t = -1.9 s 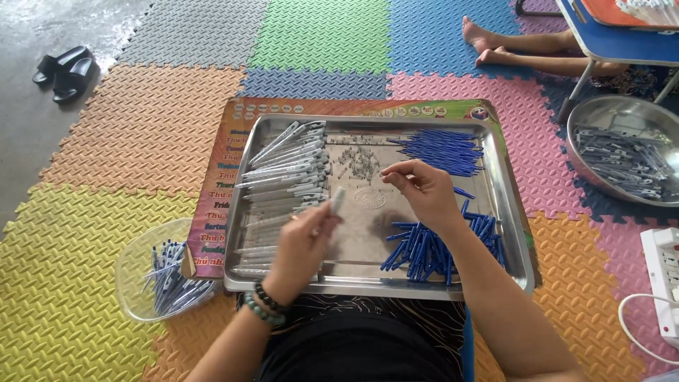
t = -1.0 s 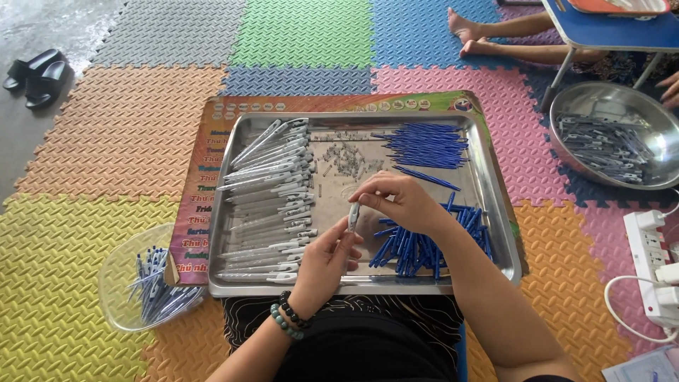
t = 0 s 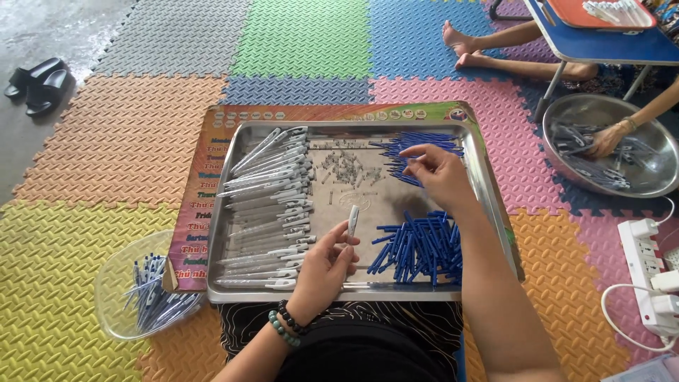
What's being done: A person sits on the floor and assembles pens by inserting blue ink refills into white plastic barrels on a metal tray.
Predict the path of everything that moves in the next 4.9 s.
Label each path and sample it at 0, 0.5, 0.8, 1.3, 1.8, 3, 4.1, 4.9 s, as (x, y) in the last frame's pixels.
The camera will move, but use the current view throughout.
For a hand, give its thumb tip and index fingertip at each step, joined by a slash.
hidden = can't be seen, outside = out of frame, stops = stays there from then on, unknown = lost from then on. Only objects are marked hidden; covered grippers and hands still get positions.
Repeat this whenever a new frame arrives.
blue ink refill: (414, 160) (387, 172) (383, 170) (364, 193) (352, 216) hidden hidden hidden
blue pen plunger: hidden hidden hidden hidden hidden (369, 205) (385, 202) (379, 197)
right hand: (410, 166)/(403, 156) (387, 176)/(382, 170) (376, 184)/(373, 173) (381, 208)/(369, 179) (396, 206)/(396, 204) (372, 195)/(364, 184) (380, 182)/(380, 173) (375, 186)/(369, 170)

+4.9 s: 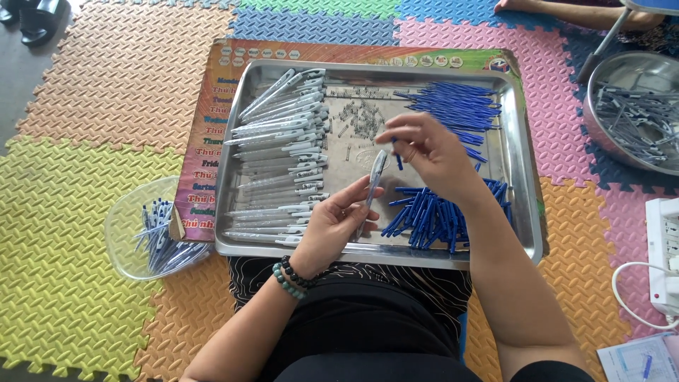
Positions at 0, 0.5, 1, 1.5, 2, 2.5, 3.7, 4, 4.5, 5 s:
right hand: (395, 142)/(389, 124) (413, 128)/(419, 108) (405, 134)/(401, 125) (404, 138)/(400, 125) (403, 138)/(398, 122) (402, 139)/(392, 125) (399, 143)/(395, 132) (396, 143)/(392, 139) (403, 134)/(404, 136) (405, 133)/(402, 129)

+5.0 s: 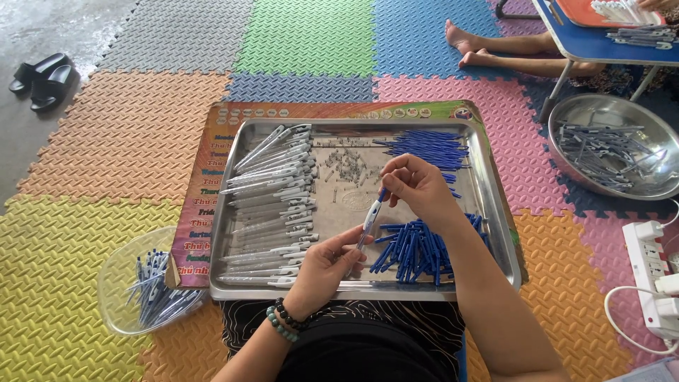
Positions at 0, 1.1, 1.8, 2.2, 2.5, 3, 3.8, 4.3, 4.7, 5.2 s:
white pen barrel: (366, 227) (367, 227) (367, 227) (366, 225) (363, 224) (364, 223) (143, 230) hidden hidden hidden
blue pen plunger: (383, 194) (382, 197) (382, 197) (378, 198) (375, 197) (375, 196) (152, 203) hidden hidden hidden
white pen barrel: hidden hidden hidden hidden hidden hidden hidden (267, 199) (286, 192) (359, 221)
left hand: (357, 251)/(362, 223) (357, 250)/(361, 222) (357, 251)/(362, 222) (358, 251)/(361, 222) (357, 251)/(359, 223) (357, 249)/(359, 221) (134, 256)/(134, 237) (256, 210)/(272, 191) (277, 207)/(286, 189) (355, 239)/(360, 221)
right hand: (386, 177)/(383, 173) (384, 187)/(386, 183) (385, 187)/(384, 184) (379, 193)/(380, 192) (378, 191)/(375, 195) (379, 188)/(372, 191) (379, 192)/(375, 187) (381, 189)/(377, 187) (381, 182)/(379, 176) (374, 189)/(376, 182)

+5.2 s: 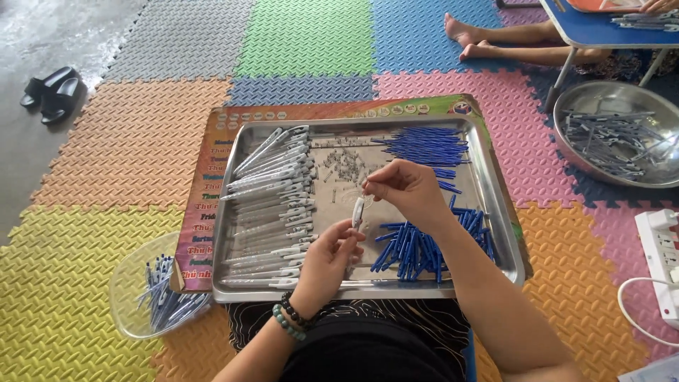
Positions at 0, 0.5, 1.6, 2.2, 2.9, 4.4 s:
white pen barrel: (355, 221) (350, 224) (352, 222) (355, 225) (360, 230) (332, 220)
blue ink refill: hidden hidden (372, 182) (380, 180) (373, 211) (336, 228)
left hand: (352, 239)/(356, 221) (351, 243)/(354, 225) (350, 249)/(353, 225) (347, 244)/(354, 225) (351, 248)/(359, 227) (333, 233)/(331, 210)
right hand: (368, 188)/(370, 182) (382, 181)/(378, 172) (376, 187)/(366, 187) (369, 200)/(366, 197) (374, 205)/(373, 201) (383, 176)/(382, 174)

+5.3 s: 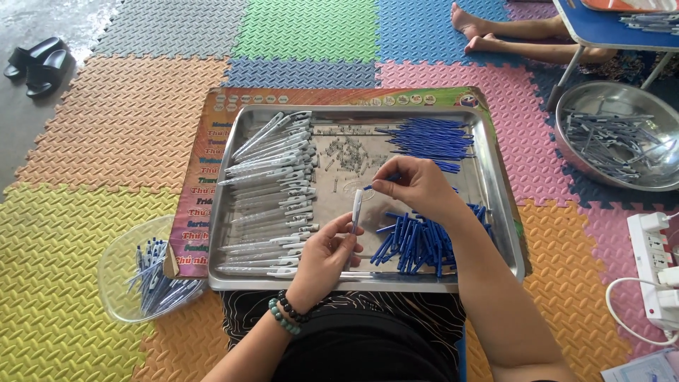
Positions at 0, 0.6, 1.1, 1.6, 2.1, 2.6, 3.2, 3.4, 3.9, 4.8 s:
right hand: (375, 188)/(376, 181) (379, 184)/(381, 185) (376, 191)/(381, 183) (382, 174)/(381, 164) (382, 175)/(379, 166) (379, 182)/(374, 175) (374, 184)/(364, 182) (376, 185)/(366, 184) (373, 187)/(367, 188) (382, 177)/(375, 171)

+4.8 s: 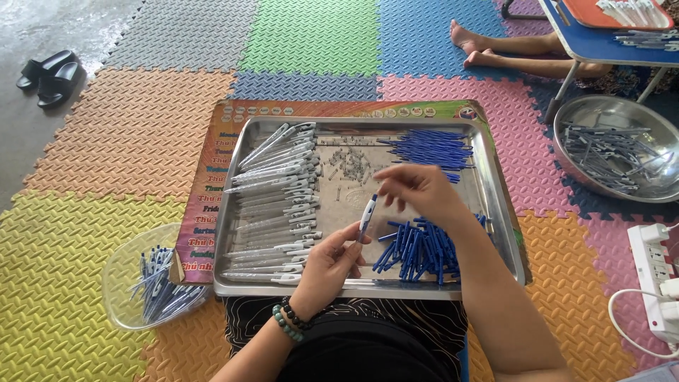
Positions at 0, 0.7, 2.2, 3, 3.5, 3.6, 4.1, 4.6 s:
white pen barrel: (364, 223) (162, 219) hidden hidden hidden hidden hidden hidden
blue pen plunger: (375, 197) (176, 192) hidden hidden hidden hidden hidden hidden
white pen barrel: hidden hidden (345, 203) (366, 225) (359, 224) stops
blue ink refill: hidden hidden hidden hidden (424, 184) (424, 184) (423, 182) (401, 172)
left hand: (357, 246)/(361, 220) (155, 239)/(155, 221) (339, 221)/(344, 204) (359, 241)/(365, 224) (353, 237)/(360, 219) stops
right hand: (385, 185)/(378, 179) (386, 182)/(382, 177) (381, 177)/(387, 165) (375, 199)/(376, 188) (434, 178)/(431, 173) (438, 186)/(436, 180) (436, 176)/(434, 171) (403, 168)/(400, 161)

